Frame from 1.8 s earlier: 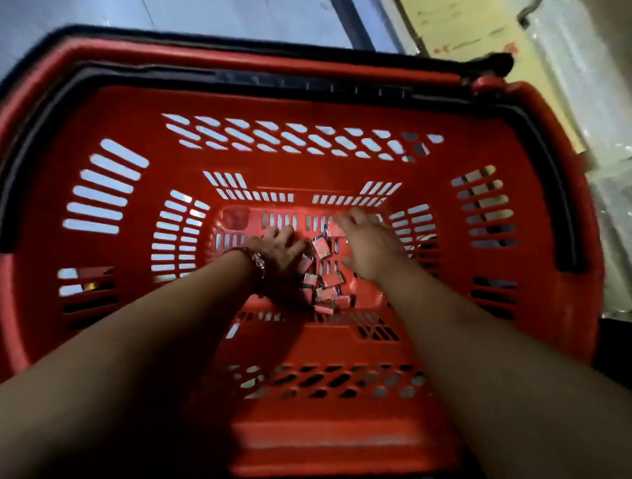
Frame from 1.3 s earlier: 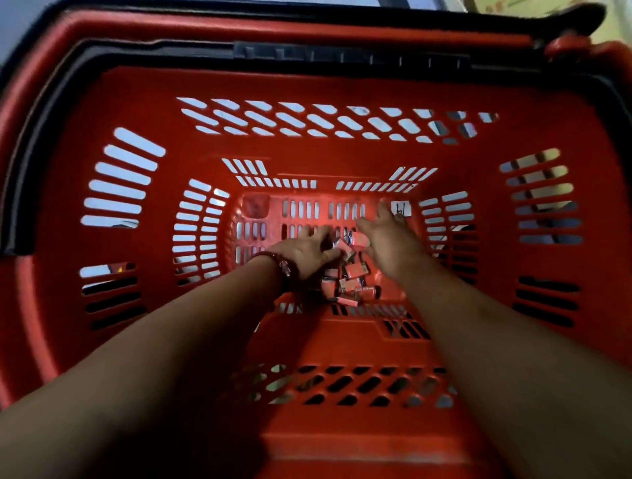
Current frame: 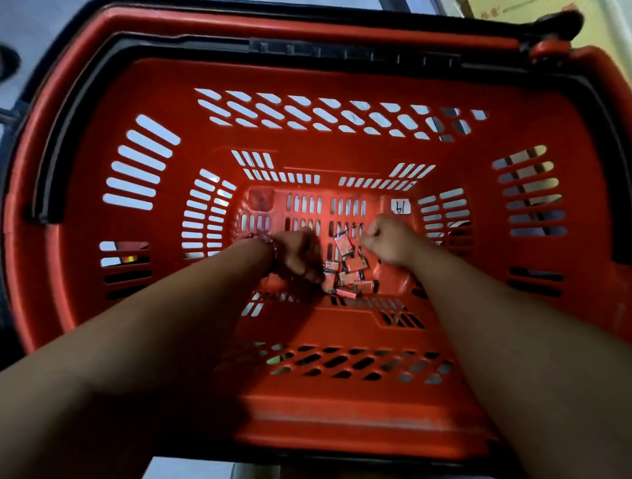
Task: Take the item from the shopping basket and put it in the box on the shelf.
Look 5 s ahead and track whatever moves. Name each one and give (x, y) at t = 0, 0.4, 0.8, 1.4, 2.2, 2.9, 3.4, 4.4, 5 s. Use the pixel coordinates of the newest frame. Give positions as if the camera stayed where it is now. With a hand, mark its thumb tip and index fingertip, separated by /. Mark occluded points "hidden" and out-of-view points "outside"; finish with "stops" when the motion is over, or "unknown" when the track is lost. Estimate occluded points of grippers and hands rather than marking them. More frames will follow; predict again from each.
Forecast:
handful of red and black erasers: (314, 269) (321, 273) (321, 276) (313, 283) (291, 280) (262, 275) (318, 271) (321, 279) (330, 281)
handful of red and black erasers: (354, 269) (355, 285) (357, 289) (362, 302) (366, 310) (371, 299) (345, 258) (345, 253) (345, 246)
left hand: (317, 279)/(313, 245) (333, 266)/(330, 269) (329, 277)/(324, 268) (290, 281)/(287, 281) (297, 290)/(298, 282) (283, 278)/(291, 280) (326, 276)/(328, 238) (317, 286)/(313, 275) (320, 283)/(315, 278)
right hand: (360, 240)/(367, 239) (360, 302)/(352, 270) (362, 306)/(353, 271) (369, 315)/(342, 284) (341, 305)/(350, 307) (368, 311)/(350, 291) (339, 270)/(342, 248) (341, 268)/(348, 240) (342, 260)/(343, 231)

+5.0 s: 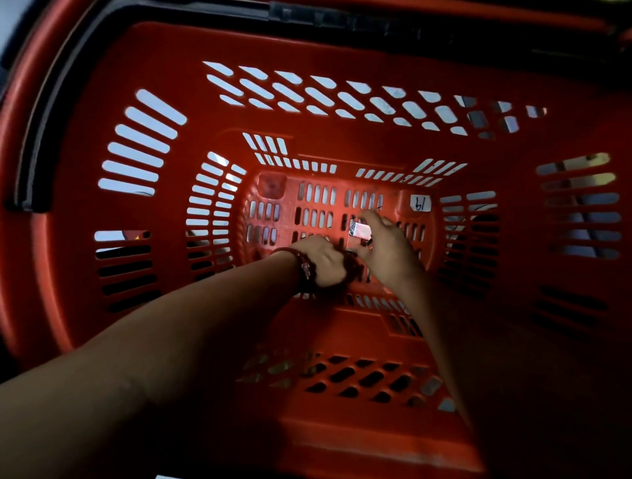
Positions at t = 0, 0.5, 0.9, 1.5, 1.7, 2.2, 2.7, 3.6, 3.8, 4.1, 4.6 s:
handful of red and black erasers: (344, 269) (342, 269) (334, 255) (328, 203) (376, 240) hidden hidden hidden hidden hidden hidden
handful of red and black erasers: (361, 232) (354, 244) (354, 235) (403, 194) (489, 179) hidden hidden hidden hidden hidden hidden
left hand: (333, 271)/(327, 265) (347, 256)/(338, 261) (350, 246)/(336, 245) (331, 219)/(332, 168) (384, 246)/(400, 160) unknown
right hand: (356, 246)/(359, 216) (364, 257)/(347, 222) (359, 250)/(349, 223) (394, 221)/(398, 192) (466, 224)/(483, 161) unknown

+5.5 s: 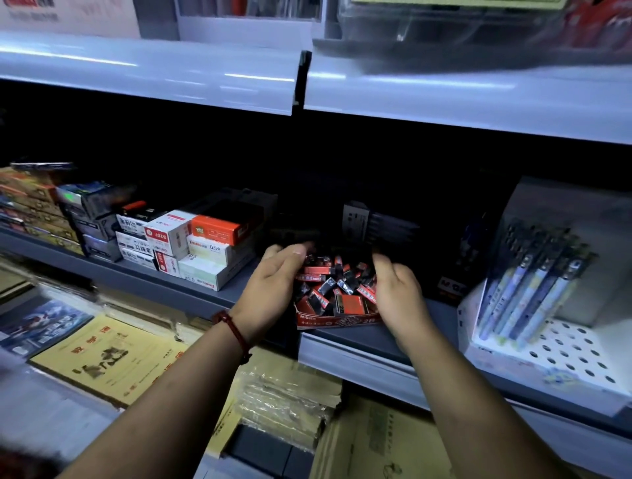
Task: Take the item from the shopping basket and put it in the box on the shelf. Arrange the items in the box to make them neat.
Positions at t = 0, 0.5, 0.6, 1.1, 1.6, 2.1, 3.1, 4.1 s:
red cardboard eraser display box: (337, 296) (341, 300) (343, 302) (354, 313) (358, 330) (355, 325) (344, 326) (344, 326)
left hand: (304, 246)/(324, 252) (285, 290)/(312, 265) (283, 296)/(305, 266) (293, 320)/(332, 279) (325, 348)/(338, 285) (319, 356)/(320, 319) (318, 261)/(317, 257) (312, 316)/(317, 303)
right hand: (374, 251)/(380, 285) (384, 259)/(364, 266) (387, 261)/(369, 269) (393, 285)/(382, 273) (382, 307)/(384, 281) (355, 356)/(353, 332) (396, 272)/(387, 269) (335, 325)/(331, 327)

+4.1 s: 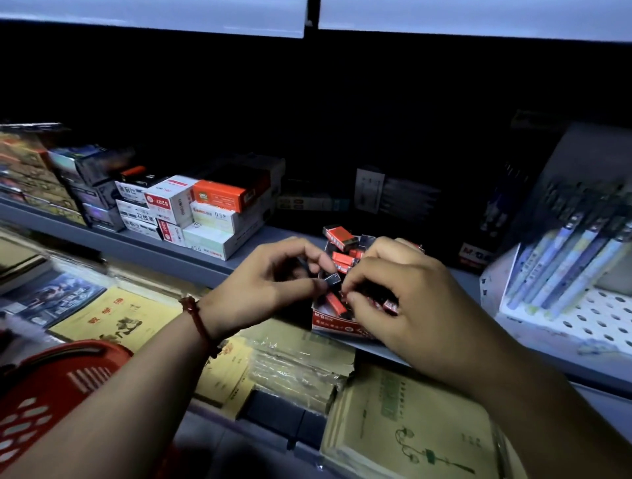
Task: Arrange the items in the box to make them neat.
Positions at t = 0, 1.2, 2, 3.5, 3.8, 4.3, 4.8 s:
red and black 2B eraser: hidden (349, 296) (349, 297) (334, 287) (339, 262) (319, 294) (312, 308)
left hand: (326, 285)/(331, 272) (336, 299)/(337, 299) (323, 299)/(327, 303) (318, 298)/(327, 300) (313, 295)/(315, 311) (321, 288)/(330, 291) (264, 351)/(292, 298)
right hand: (352, 295)/(348, 297) (367, 284)/(358, 291) (371, 283)/(359, 288) (350, 273)/(351, 278) (366, 243)/(351, 235) (337, 278)/(344, 282) (322, 279)/(327, 292)

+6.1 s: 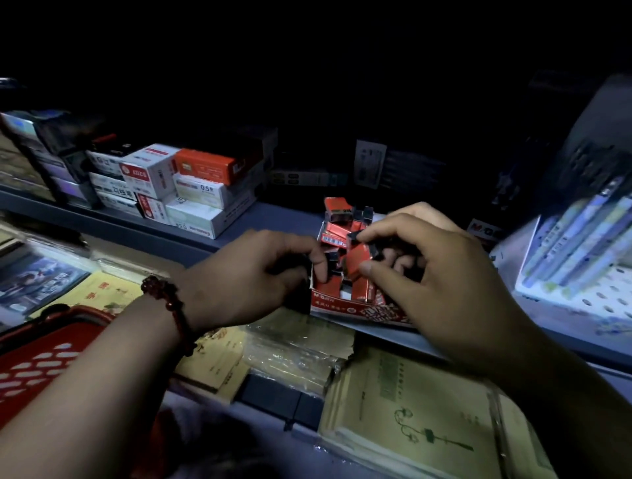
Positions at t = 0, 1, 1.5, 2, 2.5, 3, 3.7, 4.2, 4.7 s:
red and black 2B eraser: (329, 286) (329, 286) (329, 286) (329, 286) (339, 289) (339, 287) (338, 286) (337, 282) (330, 252)
red and black 2B eraser: (357, 259) (358, 248) (345, 253) (368, 238) (362, 254) (364, 254) (362, 259) (363, 255) (361, 261)
left hand: (305, 268)/(325, 280) (303, 270)/(330, 273) (307, 258)/(320, 270) (334, 288)/(348, 265) (335, 296)/(344, 277) (339, 277)/(340, 270) (349, 289)/(345, 270) (343, 296)/(335, 268) (319, 246)/(329, 219)
right hand: (363, 265)/(356, 245) (374, 249)/(368, 226) (359, 245)/(358, 246) (385, 235)/(385, 229) (378, 243)/(370, 241) (379, 245)/(371, 243) (378, 247)/(370, 249) (379, 249)/(373, 238) (371, 253)/(368, 242)

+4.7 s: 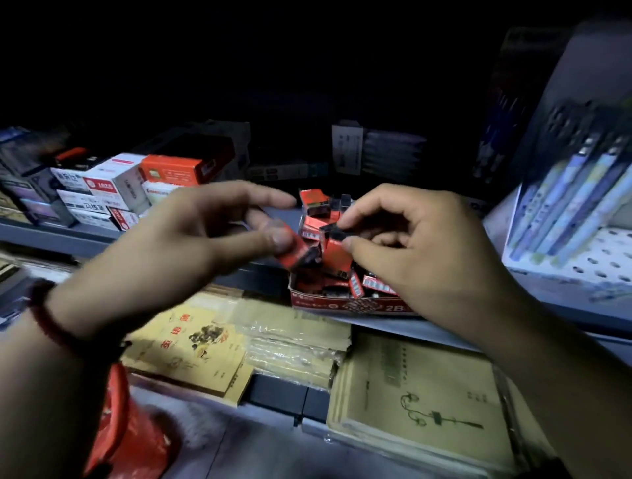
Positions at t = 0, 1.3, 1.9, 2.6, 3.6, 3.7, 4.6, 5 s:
red and black 2B eraser: (291, 248) (312, 261) (310, 277) (302, 277) stops
red and black 2B eraser: (337, 253) hidden hidden hidden (336, 277) stops
left hand: (286, 243)/(297, 212) (316, 276)/(326, 242) (308, 276)/(303, 240) (312, 270)/(318, 256) (299, 268)/(324, 259) (299, 267)/(326, 255) (323, 280)/(325, 258) (322, 283)/(327, 256)
right hand: (348, 243)/(341, 232) (320, 261)/(320, 251) (339, 252)/(313, 248) (335, 265)/(313, 259) (342, 272)/(340, 264) (341, 278)/(340, 265) (349, 271)/(346, 272) (350, 280)/(353, 273)

